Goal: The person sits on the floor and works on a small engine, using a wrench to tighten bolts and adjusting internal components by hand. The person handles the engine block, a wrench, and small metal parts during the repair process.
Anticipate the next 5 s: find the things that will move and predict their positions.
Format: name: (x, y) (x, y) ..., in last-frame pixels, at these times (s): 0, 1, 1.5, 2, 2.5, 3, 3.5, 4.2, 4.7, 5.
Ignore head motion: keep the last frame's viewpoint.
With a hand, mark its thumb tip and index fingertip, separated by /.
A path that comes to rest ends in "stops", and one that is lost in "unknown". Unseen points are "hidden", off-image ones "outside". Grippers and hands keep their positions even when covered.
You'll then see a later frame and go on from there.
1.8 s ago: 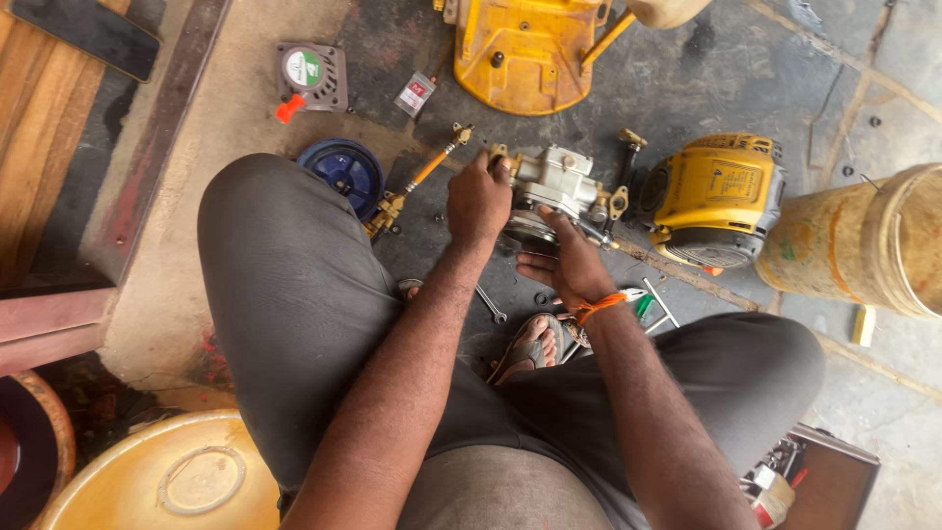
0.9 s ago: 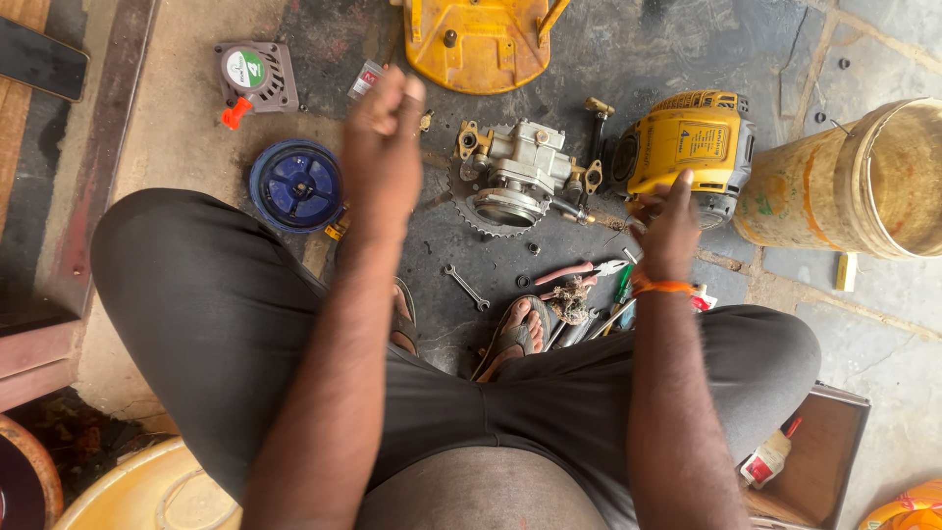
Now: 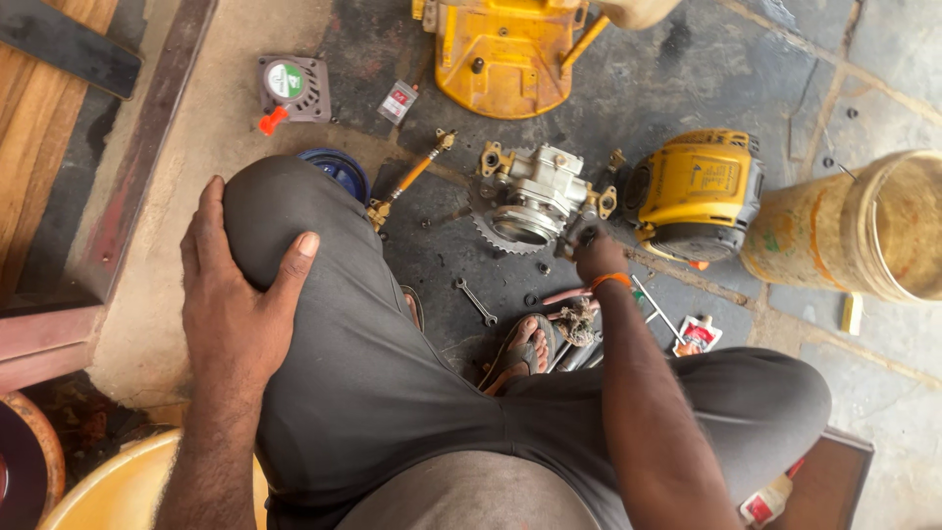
silver pump block with brass flanges: (540, 191) (540, 191) (540, 191) (541, 188) (545, 188) (563, 189) (556, 186) (545, 187) stops
black pipe with brass end fittings: (602, 191) (595, 261) (539, 199) (449, 44) (465, 86) (538, 148) (476, 180) (475, 193) (471, 212) (472, 206)
left hand: (317, 241)/(212, 183) (530, 257)/(523, 293) (501, 270)/(495, 280) (426, 94)/(423, 103) (424, 133)/(429, 151) (475, 161)/(480, 151) (468, 167)/(471, 151) (478, 167)/(473, 158) (477, 168)/(483, 168) (475, 164)/(482, 166)
right hand: (573, 245)/(585, 232) (518, 302)/(533, 285) (493, 338)/(489, 296) (561, 200)/(521, 222) (537, 206)/(516, 209) (571, 217)/(542, 222) (562, 216)/(534, 219) (551, 218)/(531, 223) stops

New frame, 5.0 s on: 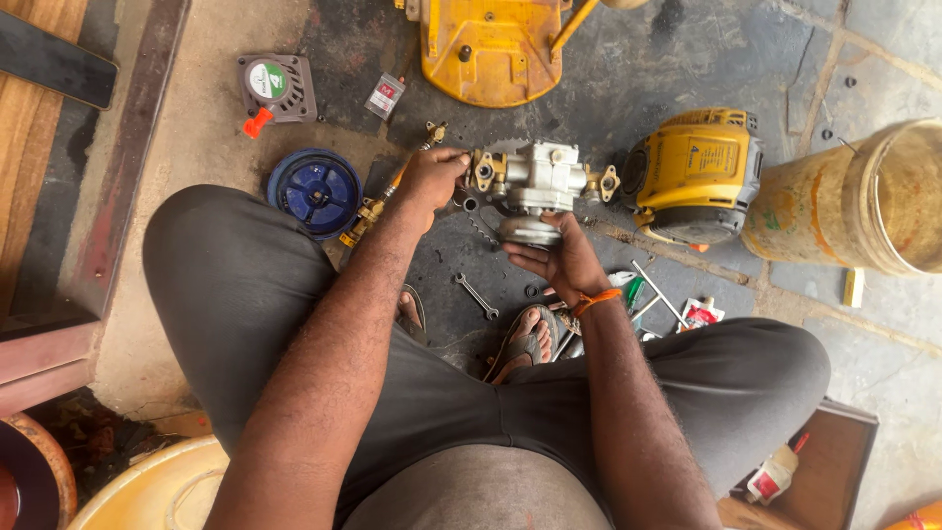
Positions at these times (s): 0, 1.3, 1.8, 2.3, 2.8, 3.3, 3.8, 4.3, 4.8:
left hand: (469, 158)/(476, 159) (491, 154)/(483, 157) (533, 72)/(518, 79) (266, 304)/(245, 294) (276, 297)/(259, 285) (281, 298)/(251, 294) (257, 298)/(252, 296) (238, 303)/(248, 327) (291, 286)/(265, 302)
right hand: (549, 213)/(530, 213) (552, 206)/(538, 224) (586, 201)/(577, 202) (715, 186)/(718, 178) (722, 208)/(732, 197) (715, 244)/(721, 228) (687, 258)/(703, 240) (707, 257)/(712, 234) (702, 240)/(719, 227)

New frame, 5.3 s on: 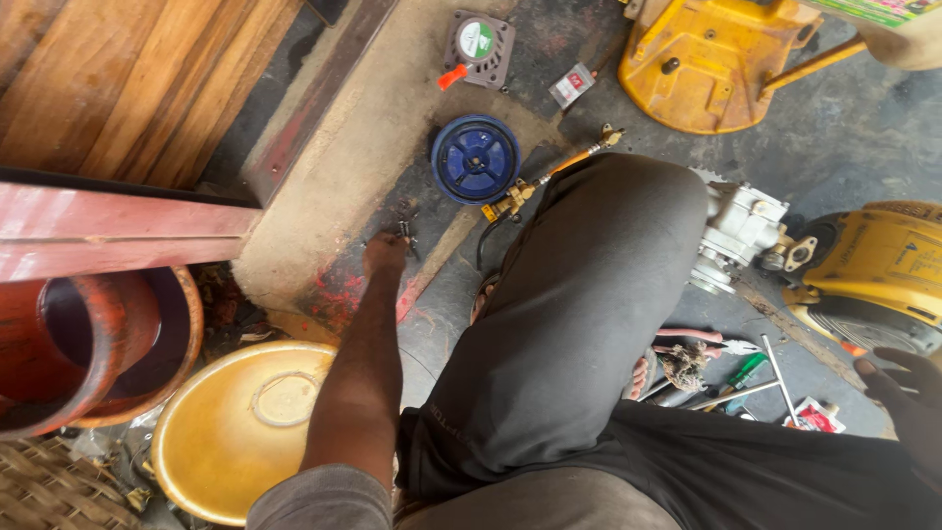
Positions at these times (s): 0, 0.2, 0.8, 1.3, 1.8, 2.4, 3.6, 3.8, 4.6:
silver pump block with brass flanges: (736, 233) (736, 233) (736, 233) (736, 233) (736, 233) (711, 234) (718, 229) stops
small brass clamp: hidden hidden hidden hidden hidden hidden (675, 281) (682, 292) (682, 314)
bunch of long dark bolts: (403, 234) (403, 230) hidden hidden hidden hidden hidden (615, 329) (615, 329)
left hand: (412, 232)/(398, 231) (406, 231)/(400, 227) (391, 234)/(390, 237) (644, 221)/(633, 211) (651, 231)/(617, 258) (639, 174)/(616, 140) (665, 265)/(699, 257) (668, 276)/(701, 265) (684, 278)/(695, 282)
right hand: (856, 359)/(881, 352) (854, 373)/(868, 362) (836, 371)/(848, 352) (850, 291)/(777, 242) (821, 260)/(781, 262) (757, 251)/(736, 264) (611, 305)/(623, 291) (716, 304)/(728, 299) (684, 330)/(703, 307)

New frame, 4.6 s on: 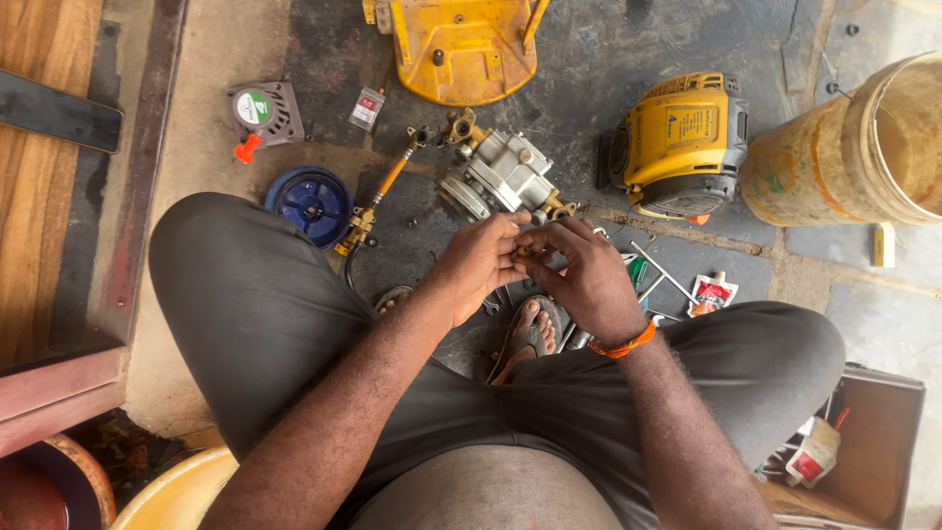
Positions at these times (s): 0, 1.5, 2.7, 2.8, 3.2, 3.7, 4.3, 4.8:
small brass clamp: (523, 252) (561, 213) (564, 215) (563, 216) (565, 210) (561, 208) (567, 215) (567, 214)
small brass clamp: hidden hidden hidden hidden (531, 236) (554, 245) (551, 239) (552, 235)
left hand: (510, 222)/(532, 220) (530, 191)/(520, 187) (565, 209)/(565, 192) (568, 195)/(566, 182) (512, 175)/(556, 203) (552, 241)/(569, 223) (549, 237)/(558, 226) (553, 236)/(557, 225)
right hand: (521, 265)/(526, 239) (564, 211)/(558, 204) stops

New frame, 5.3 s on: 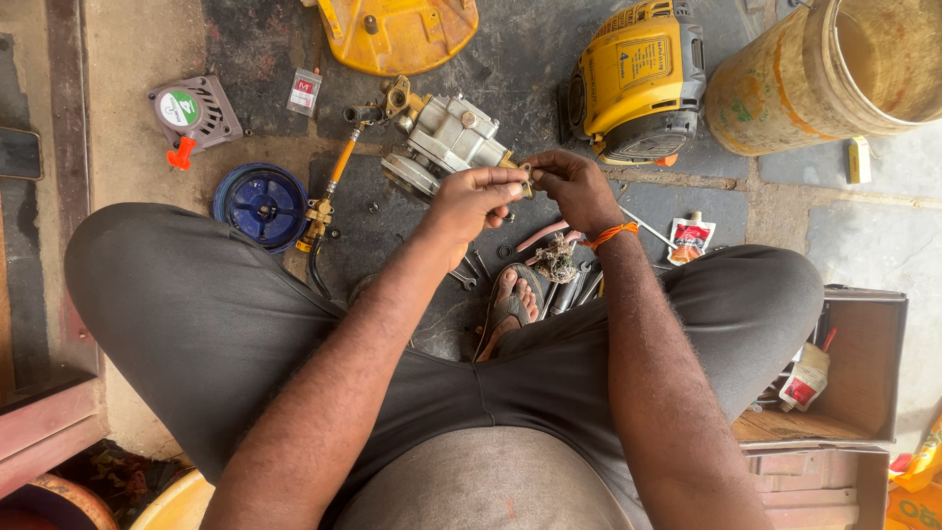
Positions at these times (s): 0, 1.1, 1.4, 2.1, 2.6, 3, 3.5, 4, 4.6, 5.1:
small brass clamp: (530, 174) (524, 189) (525, 182) (524, 191) (523, 197) stops
small brass clamp: (523, 190) (500, 213) (504, 206) hidden hidden hidden hidden hidden hidden hidden
long dark bolt: hidden (567, 186) (564, 184) (559, 178) (555, 174) (543, 181) (538, 185) (535, 188) (532, 191) (528, 214)
left hand: (518, 192)/(525, 180) (518, 191)/(521, 190) (516, 183)/(520, 183) (490, 166)/(497, 165) (518, 214)/(524, 239) (516, 204)/(513, 211) (521, 201)/(518, 208) (522, 201)/(520, 210) (517, 202)/(517, 209) (498, 208)/(513, 213)
right hand: (536, 174)/(528, 166) (564, 156)/(555, 157) (549, 179)/(541, 186) (523, 202)/(519, 190) (549, 182)/(550, 168) (537, 187)/(537, 177) (536, 189)/(536, 180) (539, 189)/(535, 181) (536, 193)/(534, 189) (546, 203)/(545, 200)

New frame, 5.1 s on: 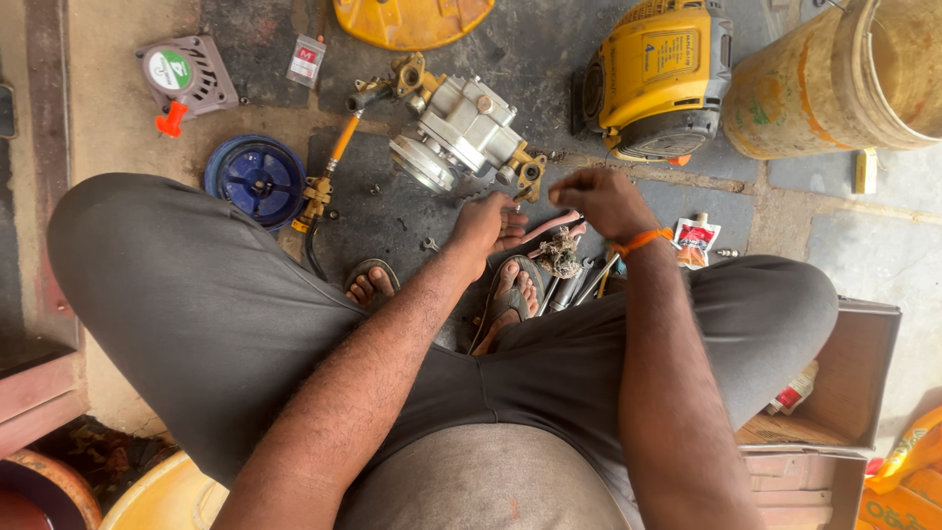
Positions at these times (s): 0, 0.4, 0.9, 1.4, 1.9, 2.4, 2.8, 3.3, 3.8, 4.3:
long dark bolt: (535, 208) (530, 227) (533, 224) (537, 216) (543, 200) (540, 183) (539, 185) stops
left hand: (504, 199)/(519, 205) (515, 212)/(531, 214) (509, 208)/(528, 213) (528, 207)/(534, 225) (525, 206)/(533, 228) (525, 193)/(528, 210) (525, 192)/(528, 212) (527, 194)/(527, 212) stops
right hand: (555, 198)/(553, 195) (530, 233)/(536, 232) (540, 225)/(541, 221) (544, 223)/(541, 213) (554, 200)/(550, 198) (545, 181)/(546, 177) (546, 185)/(547, 178) (543, 188)/(545, 182) (543, 186)/(544, 181) (539, 192)/(545, 187)

